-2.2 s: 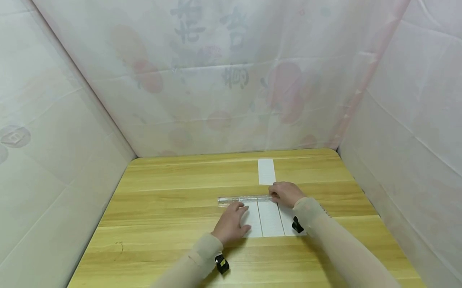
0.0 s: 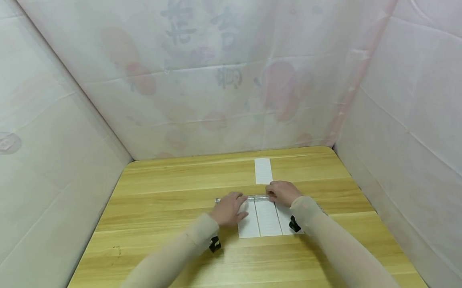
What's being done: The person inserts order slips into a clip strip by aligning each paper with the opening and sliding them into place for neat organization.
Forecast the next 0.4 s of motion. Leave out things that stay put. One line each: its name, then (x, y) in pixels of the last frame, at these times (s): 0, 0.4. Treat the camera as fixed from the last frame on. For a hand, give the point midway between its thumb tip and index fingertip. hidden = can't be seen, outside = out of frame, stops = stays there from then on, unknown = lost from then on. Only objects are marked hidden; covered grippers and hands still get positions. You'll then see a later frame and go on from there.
left hand: (254, 206) (259, 184)

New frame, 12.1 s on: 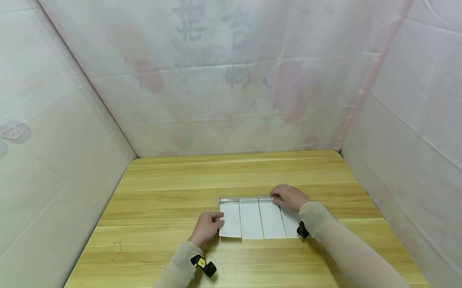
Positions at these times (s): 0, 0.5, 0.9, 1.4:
left hand: (231, 220) (230, 218) (229, 217) (237, 227)

